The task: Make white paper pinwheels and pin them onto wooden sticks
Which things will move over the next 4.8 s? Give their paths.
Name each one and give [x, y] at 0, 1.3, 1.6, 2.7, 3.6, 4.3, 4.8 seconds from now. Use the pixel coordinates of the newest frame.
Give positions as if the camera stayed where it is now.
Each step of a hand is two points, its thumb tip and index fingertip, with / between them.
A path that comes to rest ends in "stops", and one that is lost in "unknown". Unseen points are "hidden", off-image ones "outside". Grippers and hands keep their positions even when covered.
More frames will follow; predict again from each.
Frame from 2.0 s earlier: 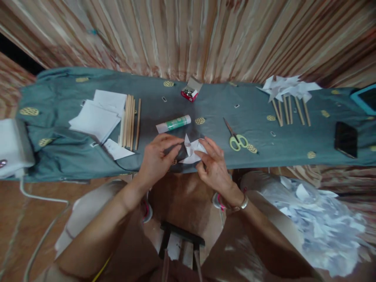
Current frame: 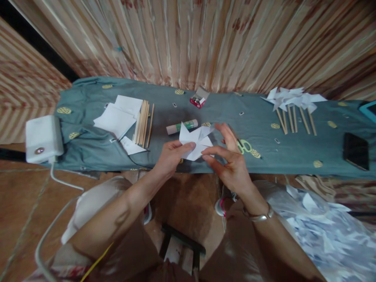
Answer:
white paper pinwheel: [196, 142] [198, 145] [198, 145] [196, 143] [152, 111] [165, 121] [167, 121]
left hand: [198, 144]/[196, 145] [203, 151]/[199, 149] [203, 151]/[200, 149] [203, 146]/[196, 145] [154, 108]/[153, 113] [165, 118]/[165, 124] [166, 119]/[166, 124]
right hand: [205, 156]/[202, 156] [204, 150]/[204, 153] [205, 150]/[204, 153] [224, 137]/[220, 137] [201, 96]/[198, 100] [196, 100]/[195, 103] [197, 96]/[196, 100]

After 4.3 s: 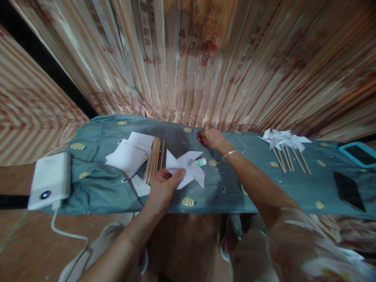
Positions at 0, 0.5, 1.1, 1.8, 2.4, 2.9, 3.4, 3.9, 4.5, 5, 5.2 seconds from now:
white paper pinwheel: [185, 168] [187, 169] [192, 168] [219, 179] [221, 180] [220, 179] [220, 179] [220, 180] stops
metal thumbtack: hidden hidden [218, 150] [223, 185] stops
left hand: [189, 171]/[185, 171] [190, 171]/[186, 171] [195, 172]/[191, 171] [226, 184]/[219, 183] [229, 186]/[221, 184] [229, 185]/[221, 186] [229, 186]/[220, 185] [227, 187]/[221, 183] [231, 188]/[222, 183] stops
right hand: [204, 138]/[203, 140] [206, 135]/[204, 138] [216, 149]/[218, 152] [225, 188]/[226, 190] [226, 188]/[227, 189] [226, 187]/[227, 189] [227, 187]/[227, 188] [226, 187]/[227, 189] [225, 186]/[225, 187] [225, 187]/[233, 165] [226, 187]/[228, 164]

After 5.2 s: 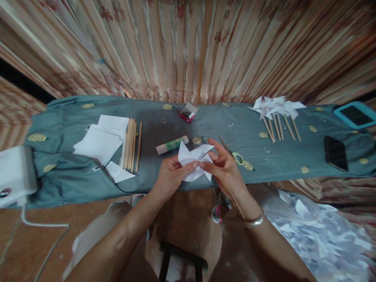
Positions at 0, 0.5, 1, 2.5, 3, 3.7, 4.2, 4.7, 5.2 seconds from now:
white paper pinwheel: [196, 160] [198, 163] [196, 161] [196, 160] [196, 161] [202, 161] [207, 162] [211, 161] [207, 189]
metal thumbtack: [199, 162] [199, 162] [197, 161] [196, 161] [196, 163] [204, 161] [209, 162] [213, 161] [210, 186]
wooden stick: hidden hidden hidden hidden hidden hidden hidden [138, 133] [182, 188]
left hand: [202, 164]/[197, 163] [202, 164]/[198, 162] [202, 163]/[197, 161] [202, 162]/[196, 159] [201, 162]/[196, 162] [147, 143]/[149, 138] [135, 146]/[133, 145] [136, 142]/[135, 144] [181, 194]/[179, 199]
right hand: [199, 164]/[206, 139] [200, 164]/[202, 143] [198, 163]/[202, 145] [198, 162]/[204, 146] [198, 163]/[201, 151] [204, 162]/[205, 154] [211, 163]/[211, 156] [214, 163]/[214, 156] [213, 189]/[213, 183]

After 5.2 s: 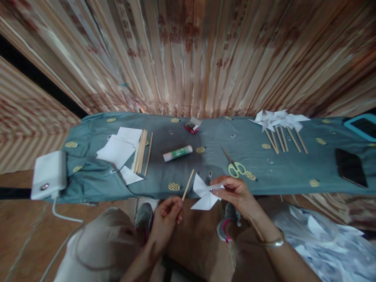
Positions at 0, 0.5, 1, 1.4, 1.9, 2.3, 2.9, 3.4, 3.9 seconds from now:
white paper pinwheel: [207, 193] [198, 198] [199, 186] [198, 183] [197, 184] [197, 185] [199, 184] [196, 180] [197, 179]
metal thumbtack: [210, 190] hidden hidden hidden hidden hidden hidden [198, 178] hidden
wooden stick: [185, 193] [193, 194] [193, 200] [193, 202] [192, 203] [192, 204] [193, 204] [191, 210] [194, 213]
left hand: [184, 198]/[182, 203] [193, 203]/[192, 203] [191, 202]/[192, 206] [192, 202]/[193, 207] [191, 202]/[191, 210] [191, 201]/[192, 208] [192, 203]/[193, 208] [195, 202]/[194, 204] [199, 205]/[198, 202]
right hand: [212, 193]/[214, 188] [205, 198]/[199, 197] [207, 185]/[200, 183] [204, 183]/[200, 180] [205, 186]/[199, 181] [207, 186]/[200, 182] [203, 184]/[200, 181] [200, 178]/[200, 178] [199, 178]/[196, 176]

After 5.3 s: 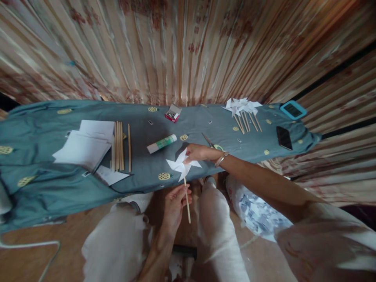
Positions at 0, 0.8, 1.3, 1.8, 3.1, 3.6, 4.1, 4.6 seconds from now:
white paper pinwheel: [183, 164] [182, 165] [183, 165] [182, 165] [192, 142] [186, 136] [189, 140] [191, 139]
metal thumbtack: hidden hidden hidden hidden [192, 142] [186, 135] [190, 140] [192, 139]
wooden stick: [187, 195] [185, 195] [186, 194] [185, 196] [189, 174] [185, 165] [185, 169] [186, 168]
left hand: [189, 187]/[189, 186] [189, 187]/[189, 187] [189, 186]/[189, 186] [187, 188]/[188, 187] [195, 168]/[191, 166] [190, 163]/[185, 159] [191, 166]/[186, 162] [192, 165]/[188, 161]
right hand: [184, 165]/[183, 164] [183, 165]/[184, 163] [183, 166]/[184, 165] [182, 166]/[185, 164] [206, 142]/[205, 144] [198, 146]/[197, 149] [211, 137]/[206, 140] [206, 140]/[205, 142]

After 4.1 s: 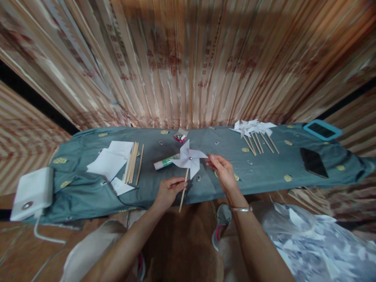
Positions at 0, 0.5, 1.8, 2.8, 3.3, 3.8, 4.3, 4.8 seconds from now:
white paper pinwheel: [190, 158] [191, 157] [195, 158] [190, 152] [190, 153] [197, 160] stops
metal thumbtack: [190, 158] [192, 157] [196, 158] [190, 152] [190, 153] [197, 160] stops
right hand: [209, 156]/[207, 160] [205, 159]/[205, 161] [212, 156]/[212, 157] [194, 166]/[198, 170] [193, 168]/[194, 172] [212, 156]/[209, 161] [208, 161]/[209, 162] [207, 162]/[208, 164]

